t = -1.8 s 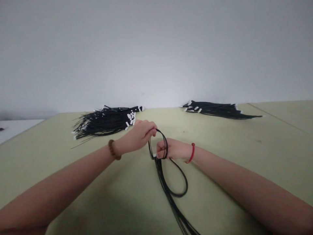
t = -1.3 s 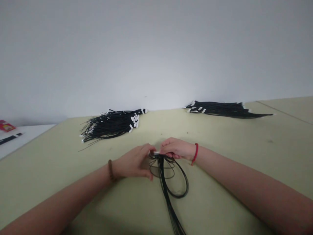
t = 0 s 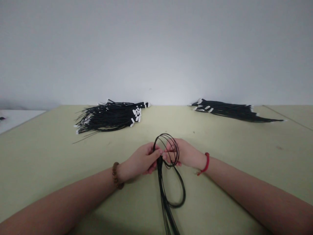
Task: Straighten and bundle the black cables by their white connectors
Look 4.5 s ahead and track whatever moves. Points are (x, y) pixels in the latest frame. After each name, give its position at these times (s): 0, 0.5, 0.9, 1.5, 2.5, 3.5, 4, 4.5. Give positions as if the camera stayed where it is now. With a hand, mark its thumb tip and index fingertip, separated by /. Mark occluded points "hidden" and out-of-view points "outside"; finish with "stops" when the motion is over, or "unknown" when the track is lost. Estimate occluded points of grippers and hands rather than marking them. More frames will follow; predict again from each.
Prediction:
black cable bundle with white connectors: (161, 166) (159, 165) (160, 166) (160, 165) (162, 167) (165, 165) (166, 174) (163, 174)
left hand: (164, 150)/(162, 157) (161, 148)/(159, 152) (164, 152)/(159, 158) (159, 146)/(160, 152) (163, 151)/(164, 153) (146, 106)/(158, 108) (175, 161)/(169, 167) (164, 159)/(165, 168)
right hand: (160, 157)/(166, 153) (161, 167)/(165, 151) (159, 152)/(167, 155) (162, 150)/(165, 154) (158, 150)/(162, 158) (157, 149)/(163, 159) (157, 159)/(158, 164) (158, 151)/(162, 159)

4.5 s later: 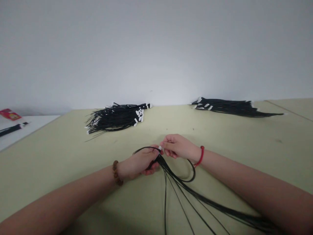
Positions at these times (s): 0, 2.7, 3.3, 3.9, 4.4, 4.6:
black cable bundle with white connectors: (164, 163) (153, 160) (155, 166) (155, 161) stops
left hand: (164, 149)/(165, 158) (151, 146)/(153, 158) (154, 153)/(154, 165) (154, 149)/(154, 159) stops

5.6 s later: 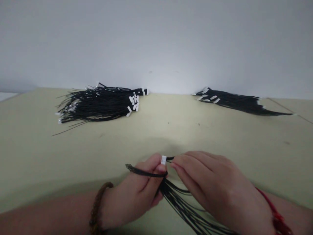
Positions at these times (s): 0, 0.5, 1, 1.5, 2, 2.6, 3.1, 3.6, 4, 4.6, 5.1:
black cable bundle with white connectors: (168, 189) (166, 175) (168, 179) (168, 177) (168, 179) (168, 183) (166, 173) (166, 173) (168, 180) (168, 176) (167, 176)
left hand: (172, 166)/(166, 180) (161, 153)/(160, 168) (168, 156)/(163, 171) (163, 155)/(163, 172) (164, 157)/(163, 173) (169, 163)/(163, 178) (164, 150)/(160, 164) (164, 152)/(158, 167) (168, 158)/(162, 172) (165, 155)/(161, 168) (164, 157)/(162, 171)
right hand: (178, 172)/(179, 179) (207, 196)/(209, 210) (178, 180)/(184, 194) (235, 113)/(225, 130) (187, 162)/(193, 172) (184, 165)/(190, 174) (201, 167)/(200, 163) (196, 189)/(197, 202) (177, 175)/(181, 187) (254, 156)/(252, 179) (204, 152)/(197, 158)

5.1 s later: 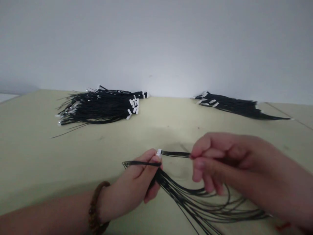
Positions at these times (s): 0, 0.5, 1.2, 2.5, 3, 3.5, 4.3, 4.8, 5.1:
left hand: (162, 159)/(160, 174) (160, 162)/(161, 176) (167, 161)/(160, 176) (157, 151)/(156, 167) (160, 153)/(157, 170) (165, 160)/(162, 170) (164, 158)/(161, 175) (163, 159)/(161, 176) (163, 161)/(161, 177)
right hand: (201, 153)/(196, 160) (181, 170)/(182, 175) (181, 173)/(184, 181) (209, 189)/(202, 198) (194, 203)/(182, 199) (172, 179)/(178, 191) (262, 88)/(257, 89) (183, 166)/(187, 172) (182, 166)/(187, 173)

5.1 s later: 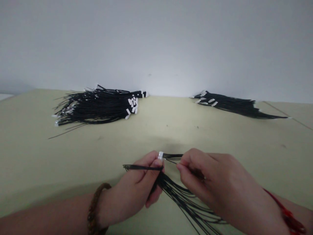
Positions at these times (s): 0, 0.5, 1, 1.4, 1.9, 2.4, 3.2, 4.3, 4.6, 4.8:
black cable bundle with white connectors: (166, 182) (166, 184) (167, 188) (166, 188) (166, 179) (164, 172) (166, 183) (168, 180) stops
left hand: (163, 161)/(161, 178) (166, 164)/(160, 177) (170, 166)/(165, 183) (169, 167)/(163, 184) (162, 157)/(158, 171) (159, 150)/(155, 166) (164, 160)/(161, 177) stops
right hand: (183, 166)/(187, 174) (182, 170)/(187, 178) (176, 171)/(183, 181) (178, 173)/(187, 186) (186, 165)/(187, 158) (219, 215)/(196, 206) (175, 183)/(176, 200) (234, 150)/(242, 173) (247, 121)/(209, 138) (198, 165)/(199, 173)

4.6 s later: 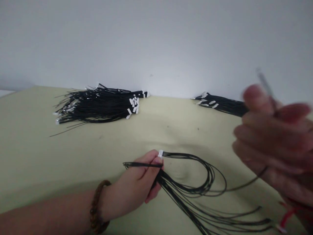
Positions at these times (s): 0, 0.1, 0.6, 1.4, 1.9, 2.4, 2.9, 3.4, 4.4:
right hand: (244, 124)/(207, 139) (197, 165)/(197, 173) (184, 173)/(191, 179) (222, 197)/(215, 208) (183, 187)/(183, 199) (173, 182)/(176, 194) (172, 179)/(176, 189) (178, 177)/(172, 182) (184, 170)/(186, 178)

